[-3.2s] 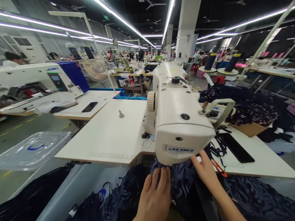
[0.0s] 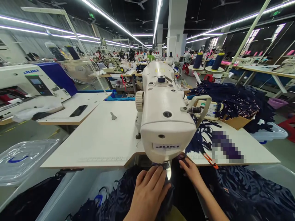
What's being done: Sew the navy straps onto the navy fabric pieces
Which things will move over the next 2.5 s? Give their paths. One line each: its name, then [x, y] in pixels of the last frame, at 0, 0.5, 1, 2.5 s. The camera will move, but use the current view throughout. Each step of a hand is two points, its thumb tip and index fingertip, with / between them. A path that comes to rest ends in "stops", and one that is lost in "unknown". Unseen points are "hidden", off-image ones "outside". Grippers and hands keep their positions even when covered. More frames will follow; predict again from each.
navy patterned garment with straps: [170, 190] [167, 192] [163, 189] [165, 188]
left hand: [168, 182]/[167, 173] [161, 186]/[167, 177] [160, 186]/[167, 179] [169, 183]/[168, 170]
right hand: [179, 161]/[180, 165] [176, 161]/[177, 165] [169, 161]/[172, 162] [167, 155]/[163, 154]

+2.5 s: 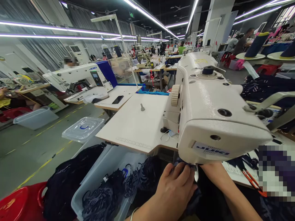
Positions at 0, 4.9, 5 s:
navy patterned garment with straps: [190, 187] [199, 207] [193, 204]
left hand: [196, 184]/[196, 171] [199, 213]/[181, 218] [191, 195]/[181, 206]
right hand: [195, 155]/[190, 153] [205, 196]/[197, 196] [194, 181]/[189, 178]

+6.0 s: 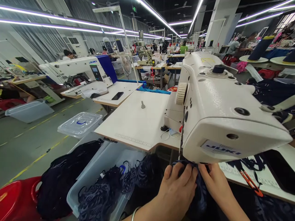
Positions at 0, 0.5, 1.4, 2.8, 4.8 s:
navy patterned garment with straps: [198, 193] [200, 191] [207, 185] [190, 170] [185, 163]
left hand: [195, 183]/[196, 169] [196, 182]/[196, 168] [204, 203]/[197, 171] [185, 176]/[191, 171] [173, 157]/[176, 156]
right hand: [200, 162]/[201, 166] [201, 162]/[201, 165] [246, 177]/[242, 173] [198, 163]/[197, 171] [203, 159]/[199, 155]

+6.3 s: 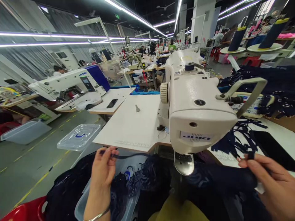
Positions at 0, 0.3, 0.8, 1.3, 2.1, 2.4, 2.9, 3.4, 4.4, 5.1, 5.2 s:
navy patterned garment with straps: [191, 178] [182, 187] [186, 194] [188, 192] [192, 189] [190, 193] [191, 191] [190, 187] [195, 187] [189, 170] [192, 173]
left hand: [114, 149]/[112, 152] [174, 164]/[175, 168] [179, 172]/[183, 177] [183, 177]/[185, 176] [187, 178]/[189, 172] [186, 182]/[187, 184] [184, 184]/[184, 183] [189, 192]/[188, 193] [194, 191]/[194, 192] [184, 165]/[184, 162] [186, 173]/[189, 166]

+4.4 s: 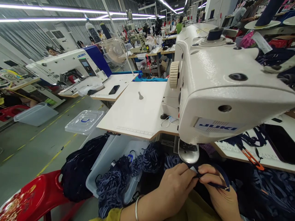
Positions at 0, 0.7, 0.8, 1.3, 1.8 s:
navy patterned garment with straps: [198, 175] [193, 159] [196, 162] [197, 159] [197, 159]
left hand: [197, 179]/[196, 179] [188, 154]/[188, 151] [190, 162]/[194, 155] [190, 163]/[196, 157] [192, 161]/[194, 149]
right hand: [201, 179]/[204, 183] [194, 153]/[191, 150] [193, 150]/[194, 148] [196, 141]/[192, 140] [193, 136]/[192, 140]

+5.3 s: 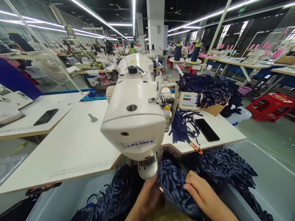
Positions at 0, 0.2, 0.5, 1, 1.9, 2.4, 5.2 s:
navy patterned garment with straps: [174, 187] [161, 191] [147, 192] [151, 179] [158, 178] [157, 177] hidden
left hand: [157, 174]/[164, 179] [131, 168]/[133, 172] [153, 201]/[150, 219] [149, 182]/[148, 201] [150, 183]/[150, 170] [150, 185]/[150, 171] unknown
right hand: [186, 184]/[187, 191] [175, 184]/[177, 187] [152, 210]/[146, 203] [159, 168]/[161, 174] [156, 160]/[155, 165] [156, 160]/[155, 166] unknown

